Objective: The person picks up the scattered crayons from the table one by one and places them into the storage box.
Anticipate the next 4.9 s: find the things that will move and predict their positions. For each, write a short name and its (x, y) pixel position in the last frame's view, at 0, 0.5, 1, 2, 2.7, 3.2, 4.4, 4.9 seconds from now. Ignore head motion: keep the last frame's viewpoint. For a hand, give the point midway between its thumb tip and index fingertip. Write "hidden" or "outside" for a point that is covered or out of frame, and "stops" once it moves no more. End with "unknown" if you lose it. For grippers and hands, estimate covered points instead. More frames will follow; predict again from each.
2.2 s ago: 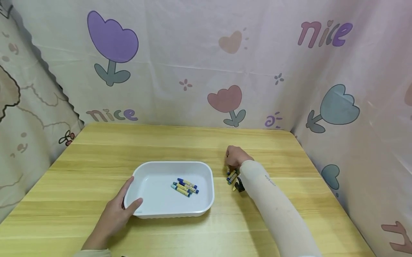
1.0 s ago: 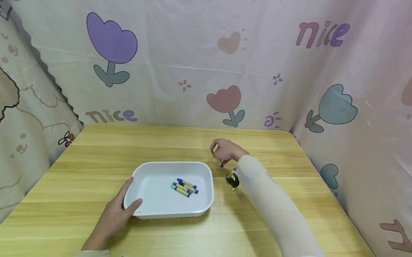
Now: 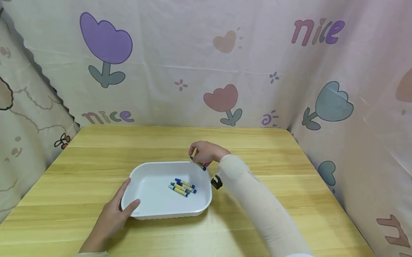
teal-blue crayon with yellow wrapper: (198, 163) (190, 170) (187, 174) (189, 180) stops
right hand: (186, 160) (178, 167) (173, 173) (175, 178) (183, 166) (202, 157) unknown

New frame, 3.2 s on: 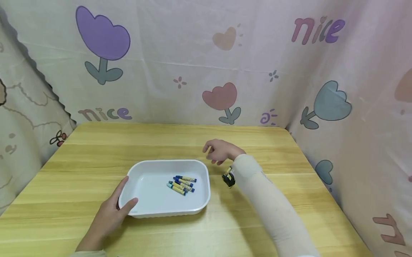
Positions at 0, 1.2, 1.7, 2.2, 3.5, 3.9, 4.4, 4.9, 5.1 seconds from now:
gray crayon with yellow wrapper: hidden hidden hidden (226, 164) (214, 158) (210, 158) (201, 162) (193, 168) (191, 170)

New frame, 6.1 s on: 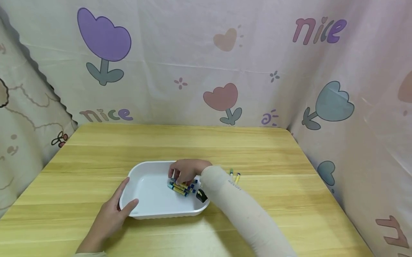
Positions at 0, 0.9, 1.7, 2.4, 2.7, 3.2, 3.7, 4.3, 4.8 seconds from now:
gray crayon with yellow wrapper: (180, 185) (167, 206) stops
yellow crayon with yellow wrapper: (237, 179) (237, 179) (237, 179) (237, 179) (235, 181) (238, 177) (234, 174) (221, 168) (203, 166)
right hand: (169, 184) (169, 172) (206, 159) (233, 172) (234, 179) (235, 172) (229, 169) (213, 164) (194, 162)

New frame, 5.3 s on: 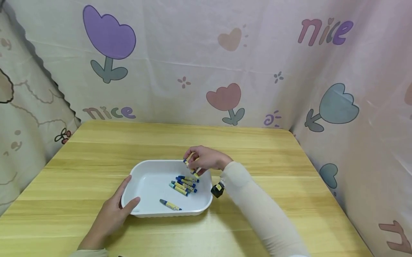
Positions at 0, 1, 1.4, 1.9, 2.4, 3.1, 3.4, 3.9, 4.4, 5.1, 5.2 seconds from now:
yellow crayon with yellow wrapper: (191, 169) (177, 184) (174, 196) (169, 203) stops
green crayon with yellow wrapper: (233, 178) (233, 178) (233, 178) (233, 178) (233, 178) (233, 178) (233, 179) (234, 175) (225, 168) (204, 166) (201, 166)
right hand: (180, 165) (165, 183) (166, 188) (165, 180) (178, 166) (220, 164) (227, 174) (226, 171) (216, 163) (194, 160) (190, 161)

